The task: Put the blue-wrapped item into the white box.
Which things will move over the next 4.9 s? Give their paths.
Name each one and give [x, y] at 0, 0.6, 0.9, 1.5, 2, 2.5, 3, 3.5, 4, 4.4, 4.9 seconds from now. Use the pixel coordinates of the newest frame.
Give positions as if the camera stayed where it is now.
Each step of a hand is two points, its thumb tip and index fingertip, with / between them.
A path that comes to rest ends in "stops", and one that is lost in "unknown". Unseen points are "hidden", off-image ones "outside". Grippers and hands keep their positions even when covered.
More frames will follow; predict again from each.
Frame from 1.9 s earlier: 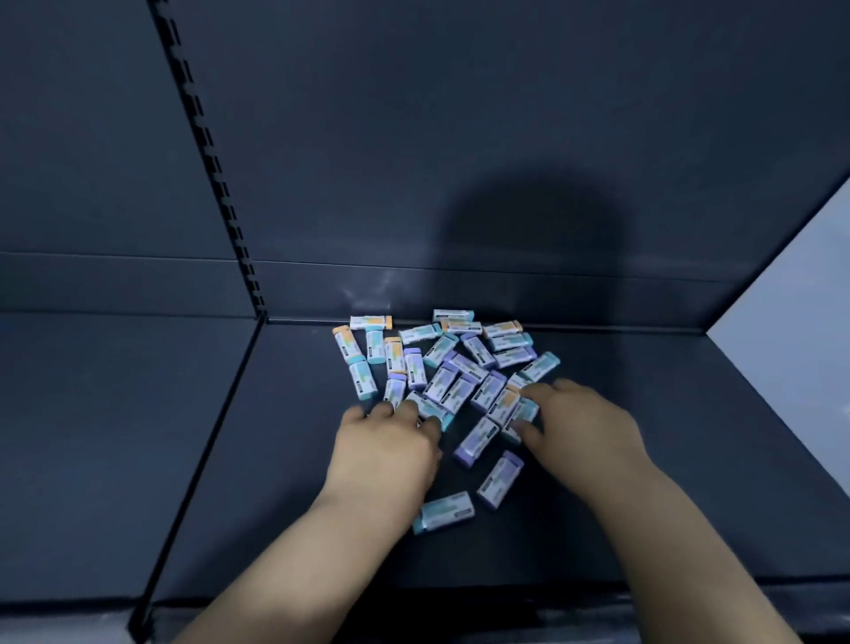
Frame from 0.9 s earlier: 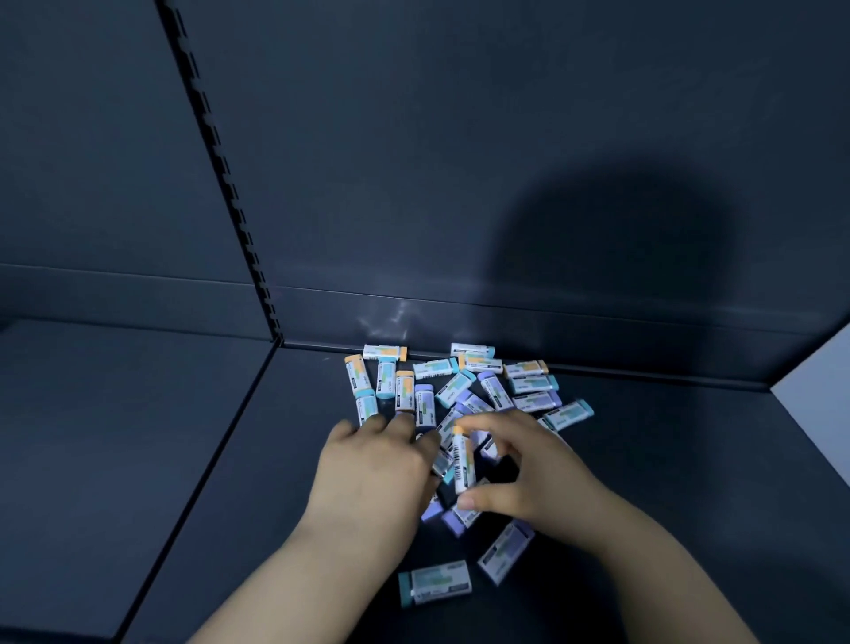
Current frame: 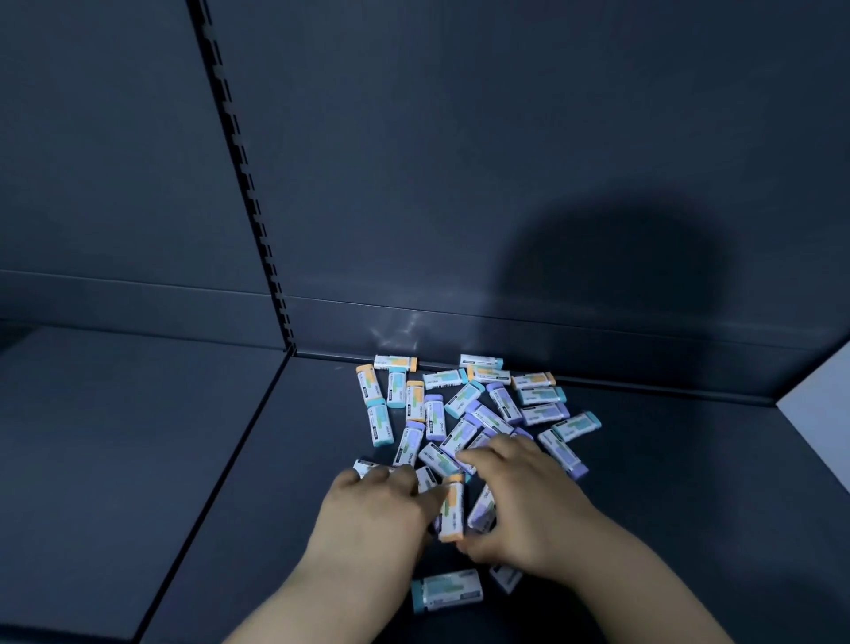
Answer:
orange-and-white eraser: [453, 507] [468, 509] [469, 511] [468, 510] [468, 499] [476, 525] [468, 526] [434, 518] [203, 498] outside outside
orange-and-white eraser: [369, 384] [369, 381] [370, 380] [371, 381] [394, 388] [424, 533] [426, 540] [400, 514] [185, 496] [13, 492] outside
left hand: [399, 611]/[429, 534] [376, 401]/[371, 364] [367, 391]/[362, 346] [371, 396]/[371, 352] [399, 411]/[392, 352] [423, 568]/[449, 474] [443, 562]/[447, 456] [403, 605]/[397, 496] [155, 590]/[177, 472] outside/[4, 456] outside
right hand: [449, 533]/[448, 435] [447, 540]/[464, 460] [448, 543]/[459, 463] [446, 542]/[458, 462] [446, 528]/[457, 453] [452, 555]/[471, 471] [449, 564]/[460, 487] [416, 556]/[428, 473] [167, 540]/[200, 454] outside outside

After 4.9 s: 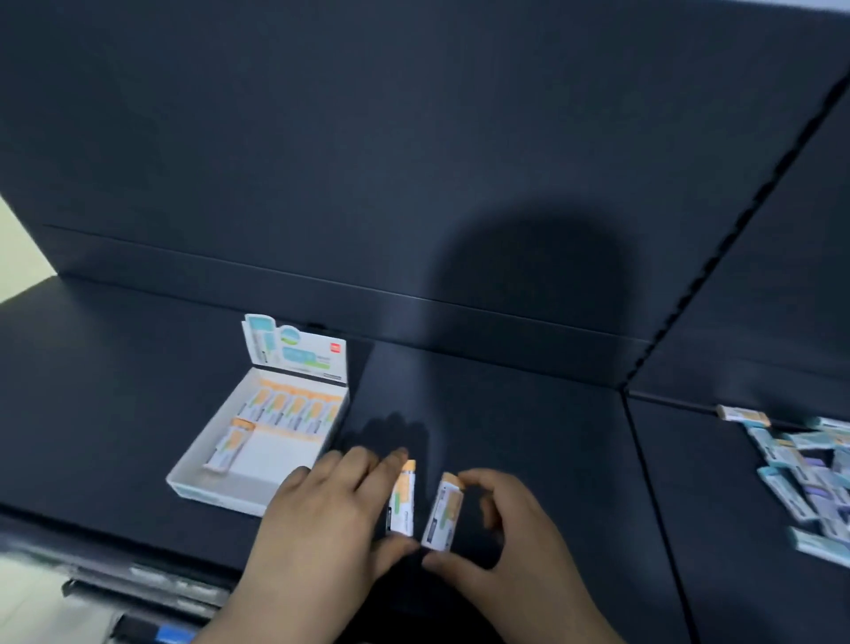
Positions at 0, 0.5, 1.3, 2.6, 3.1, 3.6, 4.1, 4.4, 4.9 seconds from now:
orange-and-white eraser: [444, 513] [275, 445] [265, 454] [262, 453] [262, 453] [262, 453] [262, 453] [262, 453] hidden
orange-and-white eraser: [404, 498] [223, 436] [237, 447] [237, 448] [237, 448] [237, 448] [237, 448] hidden hidden
left hand: [415, 556]/[399, 458] [247, 456]/[266, 377] [240, 460]/[272, 409] [217, 423]/[225, 401] [314, 489]/[313, 460] [533, 513]/[523, 459] [613, 544]/[605, 480] [676, 557]/[656, 505] outside/[831, 546]
right hand: [419, 567]/[447, 493] [235, 469]/[281, 397] [234, 467]/[272, 411] [263, 431]/[291, 399] [348, 471]/[376, 436] [552, 530]/[561, 482] [650, 557]/[650, 494] [775, 575]/[776, 518] outside

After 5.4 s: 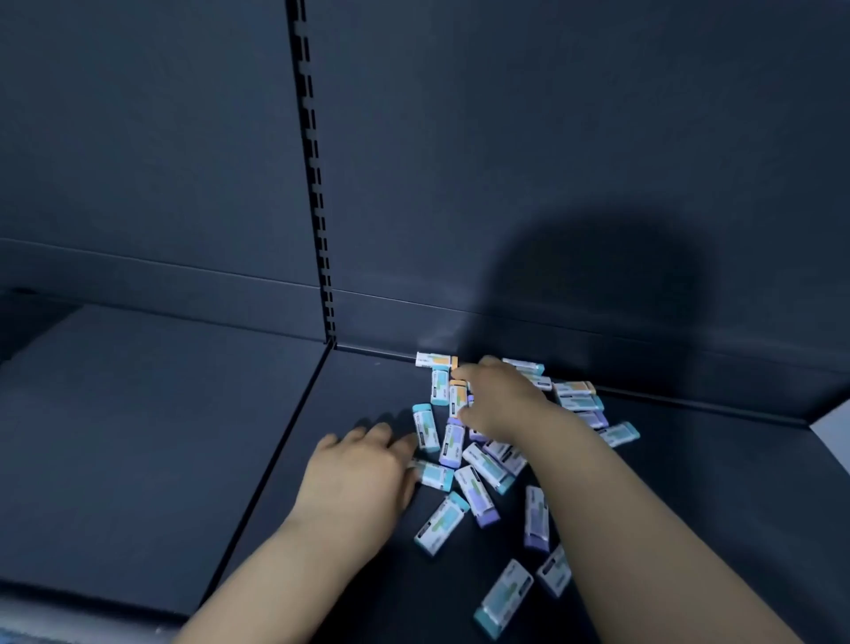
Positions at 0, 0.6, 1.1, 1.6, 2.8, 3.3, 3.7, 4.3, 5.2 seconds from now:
orange-and-white eraser: [458, 400] [454, 395] [411, 424] [391, 434] [381, 450] [374, 441] [310, 449] [149, 493] outside
orange-and-white eraser: [437, 360] [437, 360] [437, 360] [430, 358] [419, 406] [413, 420] [344, 452] [182, 497] outside
left hand: [400, 513]/[401, 472] [416, 463]/[417, 431] [407, 460]/[394, 402] [407, 445]/[405, 382] [391, 469]/[398, 405] [387, 457]/[388, 389] [276, 535]/[298, 442] [105, 581]/[154, 474] outside
right hand: [460, 404]/[451, 365] [449, 411]/[451, 380] [406, 443]/[399, 395] [432, 361]/[432, 352] [405, 427]/[424, 379] [403, 441]/[401, 383] [322, 470]/[335, 393] [145, 524]/[194, 433] outside

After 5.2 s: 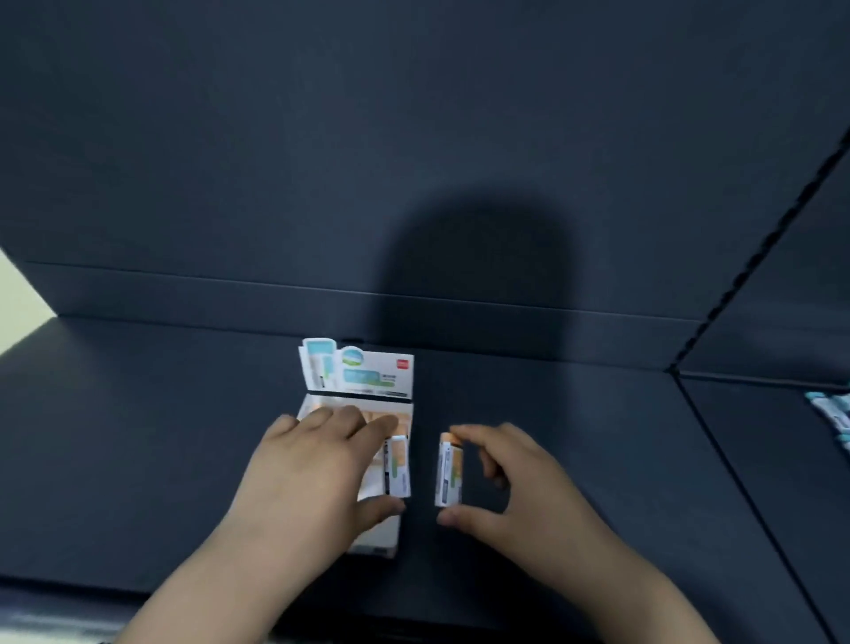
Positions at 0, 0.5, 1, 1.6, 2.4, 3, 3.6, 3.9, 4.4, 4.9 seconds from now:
orange-and-white eraser: [397, 466] [354, 484] [350, 485] [359, 486] [361, 497] [361, 497] [361, 497] hidden hidden hidden
orange-and-white eraser: [450, 470] [378, 482] [383, 489] [382, 487] [380, 497] [380, 497] [380, 497] hidden hidden hidden
left hand: [389, 555]/[379, 457] [372, 506]/[381, 428] [364, 495]/[383, 418] [368, 524]/[384, 461] [367, 444]/[361, 423] [692, 596]/[674, 567] [832, 589]/[796, 516] [849, 598]/[809, 529] outside outside
right hand: [433, 514]/[438, 424] [360, 501]/[376, 429] [381, 496]/[386, 445] [372, 490]/[379, 441] [459, 468]/[475, 400] [834, 581]/[808, 484] outside outside outside outside

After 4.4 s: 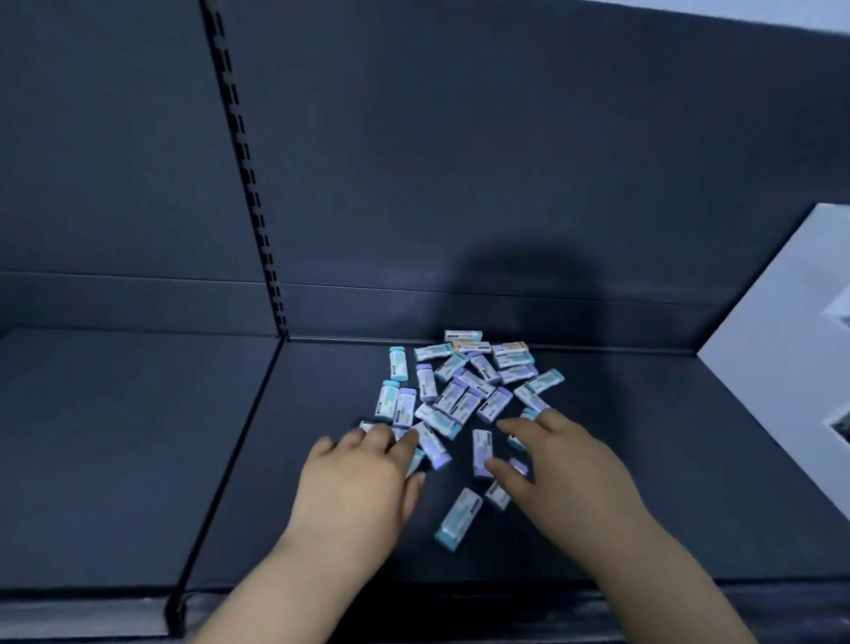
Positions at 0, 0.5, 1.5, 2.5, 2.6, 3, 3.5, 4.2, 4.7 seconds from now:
orange-and-white eraser: [510, 348] [510, 348] [495, 335] [455, 415] stops
orange-and-white eraser: [471, 347] [471, 347] [471, 347] [470, 346] [470, 344] [487, 339] [458, 403] [410, 438] [416, 453]
left hand: [407, 502]/[400, 460] [436, 465]/[418, 437] [449, 422]/[430, 411] [434, 453]/[422, 443] [434, 453]/[420, 444] [431, 444]/[418, 423] [480, 433]/[435, 391] [419, 476]/[406, 425] [426, 499]/[423, 439]
right hand: [481, 445]/[486, 397] [516, 382]/[515, 360] [485, 345]/[493, 329] [489, 344]/[483, 334] [489, 343]/[484, 335] [497, 345]/[494, 355] [466, 411]/[475, 428] [400, 444]/[417, 450] [395, 453]/[427, 469]

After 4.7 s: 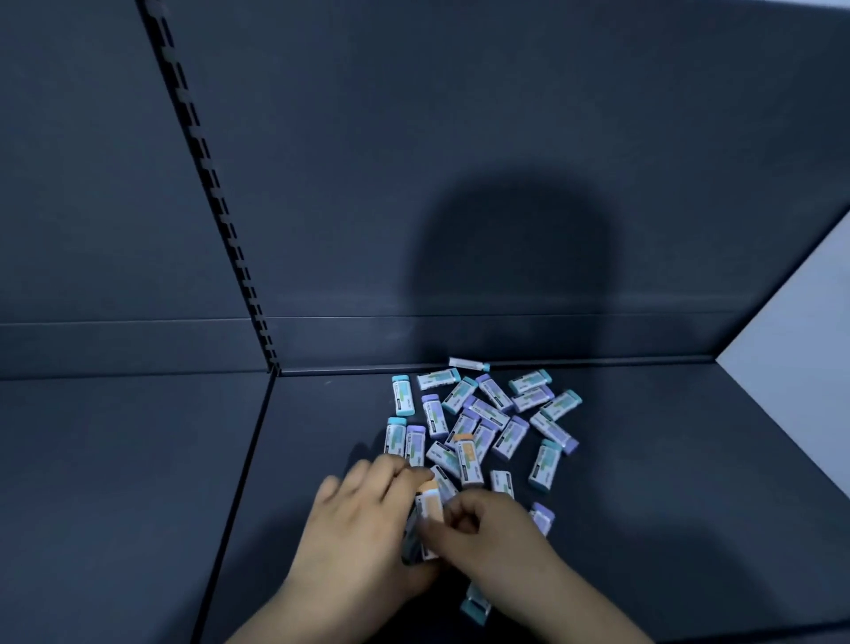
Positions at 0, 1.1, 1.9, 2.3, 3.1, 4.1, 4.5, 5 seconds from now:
orange-and-white eraser: [467, 459] [432, 492] [446, 504] [448, 517] [322, 527] outside outside outside
orange-and-white eraser: [430, 518] [399, 521] [397, 538] [396, 548] [276, 549] outside outside outside
left hand: [444, 576]/[436, 496] [431, 554]/[416, 457] [428, 574]/[417, 471] [407, 577]/[407, 485] [301, 609]/[285, 509] outside outside outside
right hand: [407, 521]/[444, 541] [429, 523]/[405, 440] [441, 537]/[433, 447] [435, 550]/[430, 466] [315, 584]/[307, 485] outside outside outside

